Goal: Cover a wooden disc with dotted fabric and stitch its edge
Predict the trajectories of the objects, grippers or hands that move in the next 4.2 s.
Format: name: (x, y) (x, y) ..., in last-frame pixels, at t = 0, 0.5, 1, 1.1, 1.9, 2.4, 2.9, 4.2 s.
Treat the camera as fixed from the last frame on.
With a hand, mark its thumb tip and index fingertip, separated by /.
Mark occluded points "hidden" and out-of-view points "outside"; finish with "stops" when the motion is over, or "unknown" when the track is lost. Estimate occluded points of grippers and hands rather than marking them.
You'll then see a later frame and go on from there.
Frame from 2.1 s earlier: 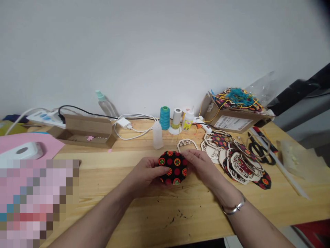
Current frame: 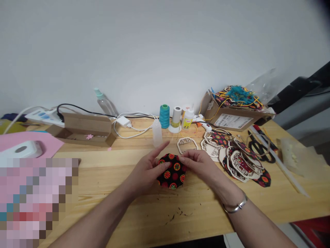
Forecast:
disc covered in black dotted fabric: (171, 172) (171, 175) (170, 176) (170, 176) (169, 177) (169, 172) (166, 165) (167, 161)
left hand: (171, 162)/(166, 142) (173, 170)/(179, 156) (173, 170)/(178, 155) (172, 170)/(178, 155) (172, 171)/(179, 155) (172, 165)/(172, 149) (168, 157)/(165, 143) (168, 156)/(158, 136)
right hand: (178, 158)/(178, 163) (179, 156)/(177, 160) (180, 161)/(176, 161) (180, 161)/(176, 161) (178, 164)/(176, 166) (188, 150)/(185, 153) (174, 164)/(178, 174) (177, 158)/(180, 169)

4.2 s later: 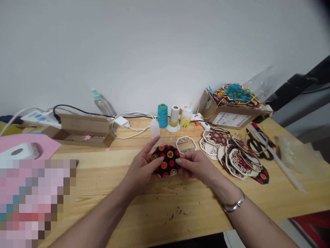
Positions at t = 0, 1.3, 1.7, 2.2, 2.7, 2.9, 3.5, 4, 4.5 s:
disc covered in black dotted fabric: (165, 161) (170, 165) (170, 177) (172, 172) (175, 166) (175, 165) (168, 171) (169, 173) (169, 175)
left hand: (166, 156)/(157, 136) (169, 160)/(164, 140) (170, 161)/(172, 160) (169, 158)/(172, 162) (167, 156)/(169, 162) (168, 158)/(165, 164) (159, 162)/(156, 172) (163, 161)/(156, 174) (160, 157)/(158, 166)
right hand: (175, 158)/(178, 168) (177, 153)/(179, 166) (173, 164)/(175, 169) (175, 160)/(179, 166) (178, 154)/(180, 160) (179, 153)/(179, 160) (183, 155)/(182, 156) (191, 150)/(189, 153) (187, 142)/(185, 143)

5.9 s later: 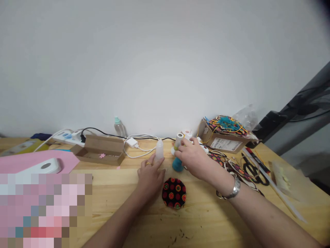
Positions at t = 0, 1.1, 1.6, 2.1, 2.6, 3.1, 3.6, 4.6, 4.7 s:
teal thread spool: (178, 163) (179, 137) (175, 155) stops
translucent plastic squeeze bottle: (159, 150) hidden (167, 143) stops
left hand: (162, 169)/(164, 159) (182, 163)/(184, 156) unknown
right hand: (184, 158)/(179, 157) (191, 137)/(186, 127) (180, 150)/(177, 148) (168, 155)/(162, 179) (237, 79)/(205, 94) (189, 163)/(174, 157) (206, 148)/(207, 154) (190, 155)/(196, 162) (187, 153)/(193, 162)

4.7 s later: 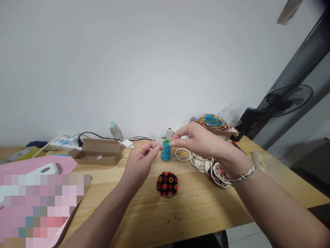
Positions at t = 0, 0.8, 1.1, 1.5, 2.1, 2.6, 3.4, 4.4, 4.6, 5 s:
black scissors: (235, 159) (235, 159) (235, 159) (235, 159) (235, 159) (235, 159) hidden (235, 157) (235, 157) (246, 157)
length of teal thread: (165, 144) (167, 123) (175, 112) (207, 89) (176, 187) (176, 181) (164, 178) stops
left hand: (161, 146)/(163, 151) (167, 126)/(169, 128) (170, 117)/(174, 118) (190, 89)/(201, 94) (171, 199)/(172, 216) (162, 174)/(165, 158) (165, 180)/(166, 181) (163, 182)/(164, 183) (163, 181)/(164, 183) (162, 180)/(164, 182)
right hand: (170, 144)/(175, 150) (171, 105)/(172, 108) (189, 94)/(191, 98) (255, 75)/(241, 83) (190, 169)/(186, 173) (179, 173)/(176, 181) (229, 156)/(225, 154) (234, 156)/(237, 159) (231, 159)/(237, 161) (246, 163)/(250, 165)

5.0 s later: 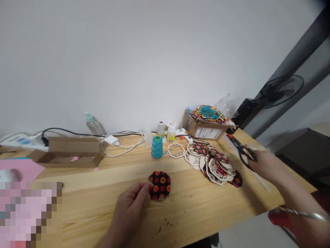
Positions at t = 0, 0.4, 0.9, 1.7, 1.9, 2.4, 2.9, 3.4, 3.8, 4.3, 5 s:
black scissors: (242, 151) (190, 196) (164, 210) (167, 203) (166, 204) (183, 206) (202, 189) (207, 192) stops
length of teal thread: (151, 183) (149, 182) (152, 184) (155, 185) (155, 186) (152, 186) (153, 184) (157, 192) (163, 194) (167, 210) (161, 203)
left hand: (150, 184)/(154, 185) (148, 184)/(153, 186) (149, 188)/(156, 185) (152, 191)/(158, 183) (151, 192)/(158, 186) (150, 191)/(156, 187) (149, 189)/(155, 185) (155, 197)/(163, 194) (159, 198)/(165, 204) (163, 220)/(173, 247) (156, 199)/(160, 204)
right hand: (243, 158)/(247, 160) (212, 211)/(187, 220) (179, 207)/(163, 241) (179, 201)/(162, 231) (174, 204)/(163, 233) (175, 209)/(183, 219) (201, 188)/(198, 186) (156, 195)/(155, 186) (163, 192)/(166, 194) (175, 202)/(171, 207) outside

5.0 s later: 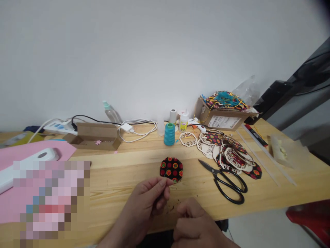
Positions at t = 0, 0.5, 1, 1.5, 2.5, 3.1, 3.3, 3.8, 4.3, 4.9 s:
length of teal thread: (174, 184) (173, 182) (173, 181) (171, 178) (170, 180) (164, 189) (163, 189) (163, 189) (164, 177) (164, 164)
tablet with pink screen: (54, 193) (54, 193) (54, 193) (54, 193) (54, 193) (54, 193) (51, 196) (49, 197) (39, 195) (39, 195)
left hand: (170, 179)/(173, 184) (168, 177)/(172, 181) (167, 176)/(171, 181) (166, 173)/(170, 176) (174, 182)/(178, 194) (128, 190)/(118, 174) (113, 193)/(102, 181) (105, 191)/(92, 183) (151, 176)/(156, 163) (171, 164)/(171, 170)
right hand: outside/(174, 246) outside (164, 246)/outside (165, 232)/(161, 245) (170, 177)/(169, 179) (173, 174)/(173, 177) (171, 174)/(172, 177) (170, 174)/(171, 178) (167, 172)/(167, 175) (164, 160)/(166, 165)

